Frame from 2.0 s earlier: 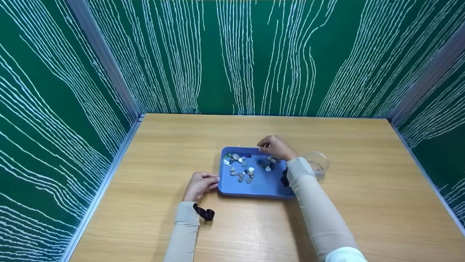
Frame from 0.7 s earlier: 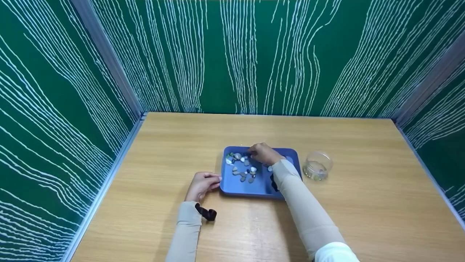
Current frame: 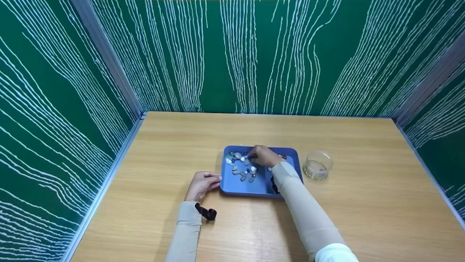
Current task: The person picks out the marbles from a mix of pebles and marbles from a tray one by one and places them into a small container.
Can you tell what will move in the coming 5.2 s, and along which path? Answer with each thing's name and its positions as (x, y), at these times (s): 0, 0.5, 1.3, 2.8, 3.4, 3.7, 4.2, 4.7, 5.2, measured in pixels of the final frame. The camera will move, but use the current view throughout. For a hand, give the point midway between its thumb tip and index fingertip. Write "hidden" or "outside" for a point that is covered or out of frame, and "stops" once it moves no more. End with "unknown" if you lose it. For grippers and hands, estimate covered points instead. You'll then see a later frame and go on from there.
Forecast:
bluish glass marble: (247, 156) (250, 160) (256, 157) (290, 153) (307, 154) (312, 156) (314, 158) hidden hidden
right hand: (259, 157) (259, 159) (265, 155) (300, 151) (316, 152) (322, 154) stops

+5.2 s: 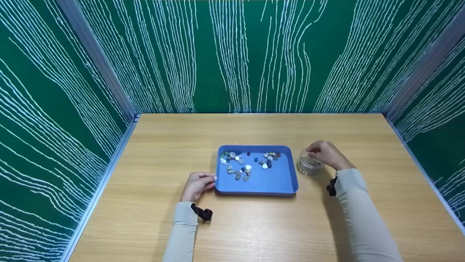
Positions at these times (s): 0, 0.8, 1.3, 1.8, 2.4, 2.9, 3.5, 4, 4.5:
right hand: (317, 152) (313, 150) (307, 147) (298, 146) (281, 146) (266, 146) (254, 149) (252, 150) (252, 152)

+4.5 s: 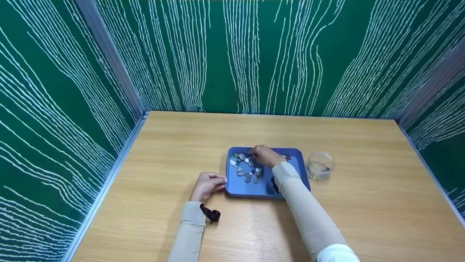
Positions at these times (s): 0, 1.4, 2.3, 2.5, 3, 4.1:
dark blue glass marble: (248, 155) (253, 159) (259, 158) (261, 158) (272, 153) (304, 153)
right hand: (259, 154) (261, 159) (267, 157) (269, 157) (281, 154) (313, 154)

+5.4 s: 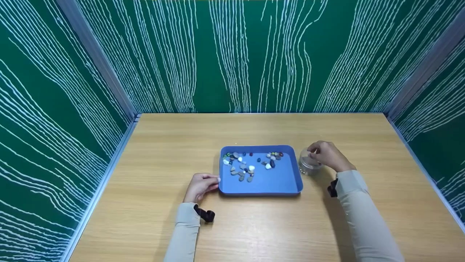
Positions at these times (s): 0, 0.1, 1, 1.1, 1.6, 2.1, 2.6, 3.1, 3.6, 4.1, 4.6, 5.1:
dark blue glass marble: (309, 154) (309, 154) (314, 160) (314, 161) (317, 164) stops
right hand: (318, 152) (319, 152) (315, 151) (314, 151) (309, 149) (301, 149) (290, 149) (278, 148) (265, 148) (258, 150) (254, 152) (254, 154)

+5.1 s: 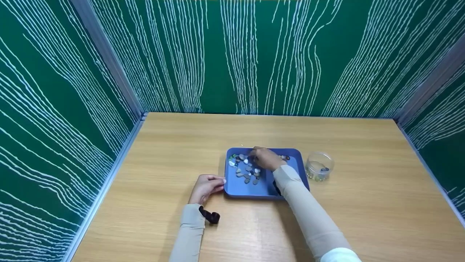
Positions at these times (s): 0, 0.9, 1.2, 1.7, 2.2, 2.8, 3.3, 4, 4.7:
dark teal glass marble: (251, 157) (254, 161) (255, 162) (259, 161) (266, 160) (278, 155) (289, 154) (307, 156) (314, 157)
right hand: (260, 157) (263, 161) (263, 161) (267, 160) (274, 159) (286, 155) (298, 154) (316, 155) (323, 157)

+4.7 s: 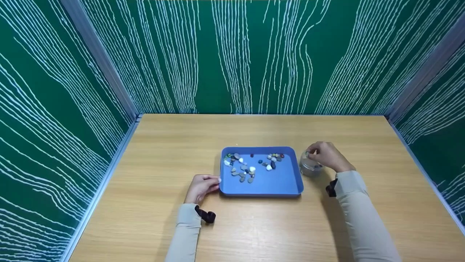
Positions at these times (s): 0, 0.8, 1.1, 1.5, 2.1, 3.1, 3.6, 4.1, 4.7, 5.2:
right hand: (317, 153) (320, 153) (319, 153) (317, 152) (307, 146) (276, 143) (262, 144) (253, 147) (244, 152) (239, 158)

